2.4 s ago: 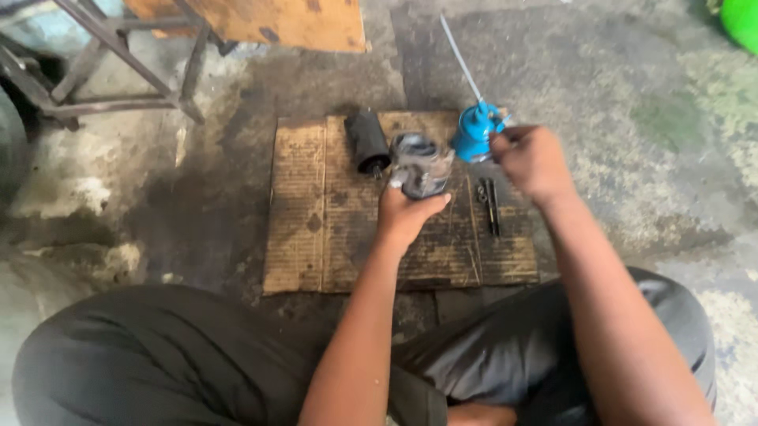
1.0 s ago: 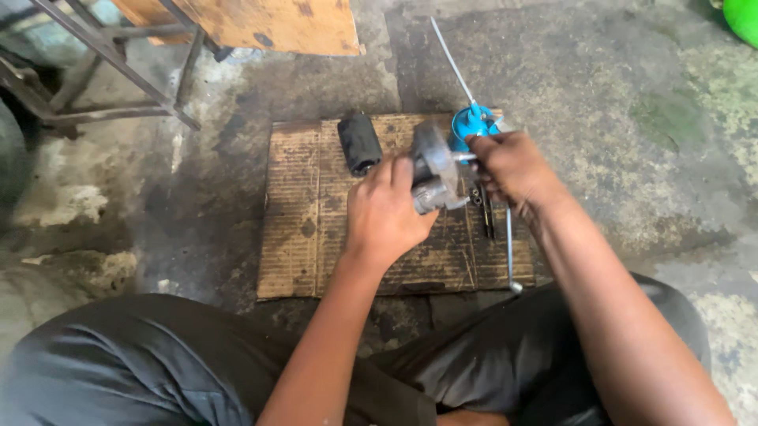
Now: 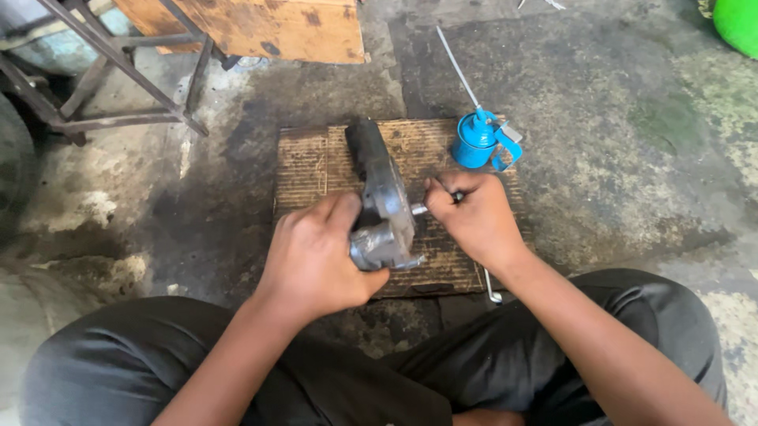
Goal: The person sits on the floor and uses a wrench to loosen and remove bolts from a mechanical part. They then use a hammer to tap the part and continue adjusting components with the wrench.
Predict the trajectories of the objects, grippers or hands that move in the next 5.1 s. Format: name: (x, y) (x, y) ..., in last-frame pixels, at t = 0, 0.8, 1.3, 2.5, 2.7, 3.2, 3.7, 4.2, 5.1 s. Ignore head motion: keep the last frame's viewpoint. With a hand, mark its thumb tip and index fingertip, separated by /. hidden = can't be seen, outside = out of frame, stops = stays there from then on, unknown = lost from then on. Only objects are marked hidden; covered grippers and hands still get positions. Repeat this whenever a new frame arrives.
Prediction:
grey metal motor housing: (385, 222) (383, 198) (382, 193) (368, 189) (371, 196) (388, 208) (390, 207) (394, 211) (444, 258)
long silver ring wrench: (488, 278) (489, 269) (488, 269) (507, 256) (507, 254) (490, 263) (536, 261) (520, 258) (589, 325)
silver socket with extension: (423, 208) (426, 198) (425, 195) (429, 189) (426, 193) (429, 201) (447, 198) (445, 197) (497, 238)
left hand: (381, 269)/(356, 213) (375, 248)/(366, 198) (372, 246)/(368, 197) (372, 250)/(380, 203) (373, 253)/(373, 206) (400, 259)/(389, 207) (396, 259)/(391, 192) (399, 261)/(393, 189) (477, 248)/(435, 233)
right hand: (430, 185)/(434, 201) (433, 180)/(437, 196) (440, 174)/(443, 190) (454, 171)/(442, 186) (444, 167)/(444, 188) (436, 184)/(428, 198) (461, 175)/(466, 201) (460, 174)/(461, 192) (518, 220)/(520, 241)

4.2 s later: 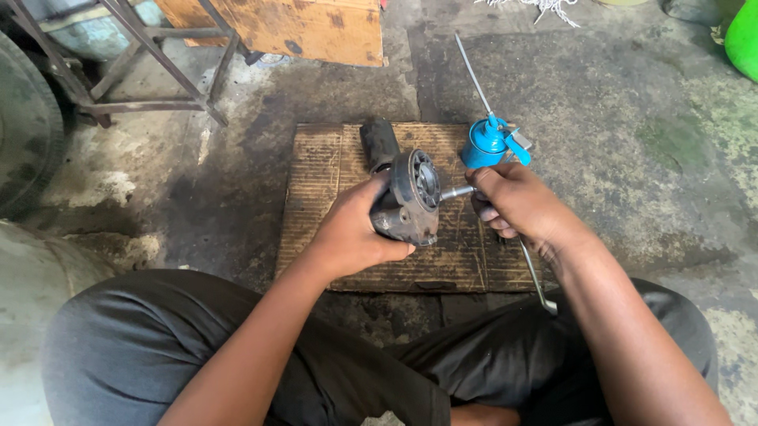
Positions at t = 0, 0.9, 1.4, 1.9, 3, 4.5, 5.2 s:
grey metal motor housing: (409, 201) (456, 247) (555, 279) (540, 262) (465, 312) (379, 168) (371, 176)
long silver ring wrench: (527, 254) (592, 322) (733, 401) (712, 401) (555, 195) (458, 253) (476, 241)
silver socket with extension: (457, 192) (506, 234) (598, 290) (584, 279) hidden (423, 181) (404, 193)
left hand: (410, 249)/(409, 180) (488, 238)/(448, 223) (566, 260)/(547, 230) (545, 236)/(543, 222) (516, 256)/(527, 272) (368, 152)/(362, 137) (373, 144)/(375, 144)
right hand: (473, 170)/(473, 188) (527, 217)/(528, 238) (618, 268)/(599, 300) (598, 265)/(593, 274) (545, 385)/(569, 353) (439, 169)/(438, 196) (412, 179)/(414, 185)

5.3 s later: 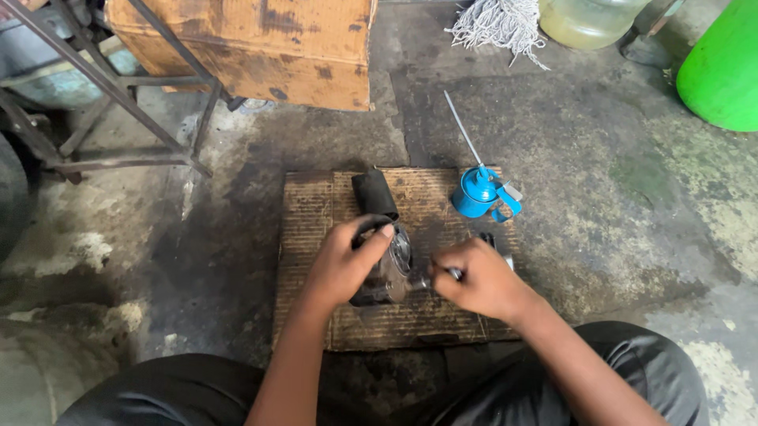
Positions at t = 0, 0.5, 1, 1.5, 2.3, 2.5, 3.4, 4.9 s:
grey metal motor housing: (385, 265) (393, 306) (378, 260) (379, 261) (392, 267) stops
long silver ring wrench: (507, 262) (509, 262) (527, 298) (467, 246) (436, 322) stops
silver socket with extension: (424, 282) (432, 341) (441, 265) (518, 195) (441, 260) (439, 269) stops
left hand: (391, 230)/(390, 223) (406, 264)/(405, 276) (363, 226)/(370, 230) (358, 223)/(365, 225) (381, 236)/(386, 233) (383, 238)/(388, 235) (384, 239)/(388, 238) (390, 242)/(392, 237)
right hand: (439, 278)/(449, 280) (449, 351)/(466, 341) (440, 266)/(456, 264) (514, 219)/(504, 225) (454, 256)/(453, 256) (450, 257)/(449, 265) (456, 264)/(442, 254) (460, 256)/(443, 255)

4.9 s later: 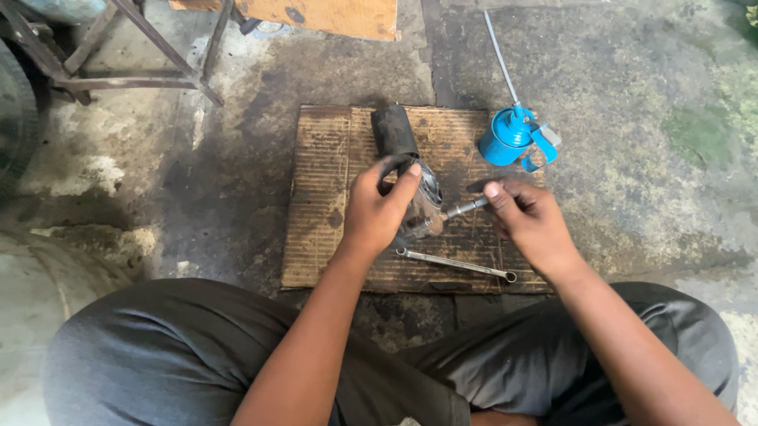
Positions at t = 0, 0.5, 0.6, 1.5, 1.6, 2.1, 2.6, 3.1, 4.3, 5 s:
silver socket with extension: (469, 207) (469, 202) (469, 204) (471, 203) (470, 204) (471, 206) (470, 211) (471, 209) (471, 209) (524, 204)
right hand: (489, 194)/(471, 193) (491, 189)/(482, 188) (486, 192)/(482, 179) (491, 204)/(482, 195) (495, 185)/(481, 192) (496, 183)/(486, 200) (487, 195)/(479, 198) (487, 184)/(478, 198) (489, 195)/(487, 184) (533, 165)/(515, 175)

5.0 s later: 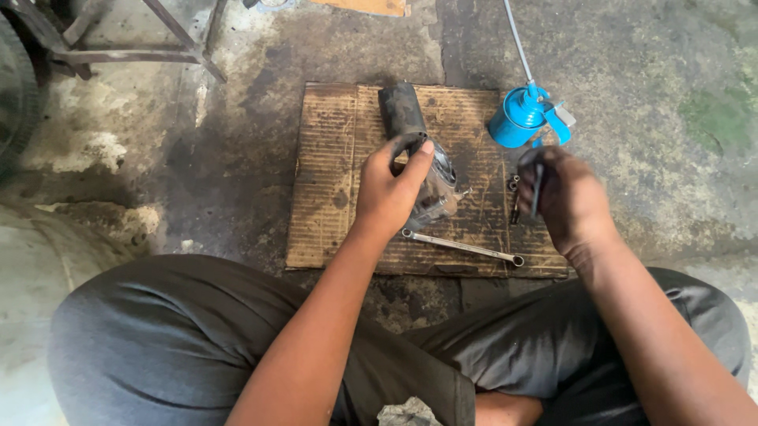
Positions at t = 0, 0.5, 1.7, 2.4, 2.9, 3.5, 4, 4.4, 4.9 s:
silver socket with extension: (537, 189) (526, 173) hidden hidden hidden (544, 197) (553, 197) hidden hidden
short dark bolt: (463, 193) (463, 197) (497, 181) (539, 175) (539, 163) (532, 171) (534, 172) (520, 176) (529, 178)
left hand: (430, 145)/(431, 148) (436, 150)/(435, 152) (440, 156)/(432, 150) (438, 157)/(429, 153) (439, 157)/(428, 153) (443, 160)/(430, 157) stops
right hand: (547, 149)/(528, 160) (469, 192)/(477, 196) (500, 185)/(500, 182) (542, 173)/(542, 172) (550, 167)/(543, 160) (532, 170)/(526, 175) (537, 171)/(539, 172) (522, 178)/(527, 170) (530, 178)/(540, 177)

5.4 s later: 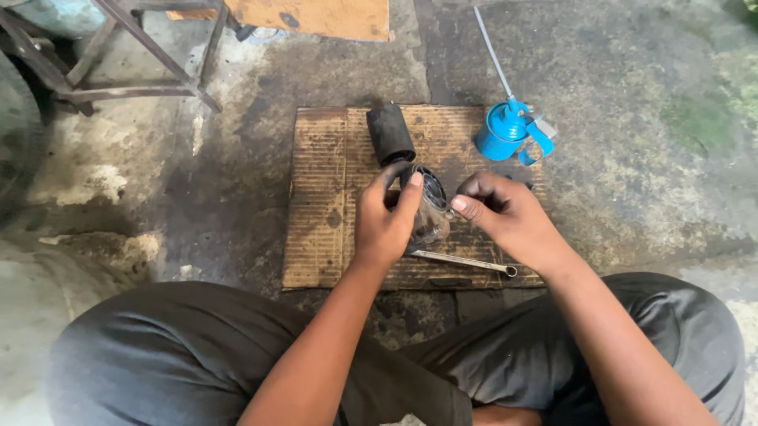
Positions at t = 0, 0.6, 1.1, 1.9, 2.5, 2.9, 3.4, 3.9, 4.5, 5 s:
silver socket with extension: hidden (521, 195) (521, 195) (469, 202) (454, 206) stops
right hand: (455, 202)/(463, 209) (435, 220)/(445, 219) (448, 205)/(451, 192) (479, 183)/(477, 174) (471, 181)/(476, 186) (474, 179)/(477, 189) (463, 182)/(477, 211) (463, 203)/(469, 196) (462, 191)/(470, 165) (471, 191)/(469, 174)

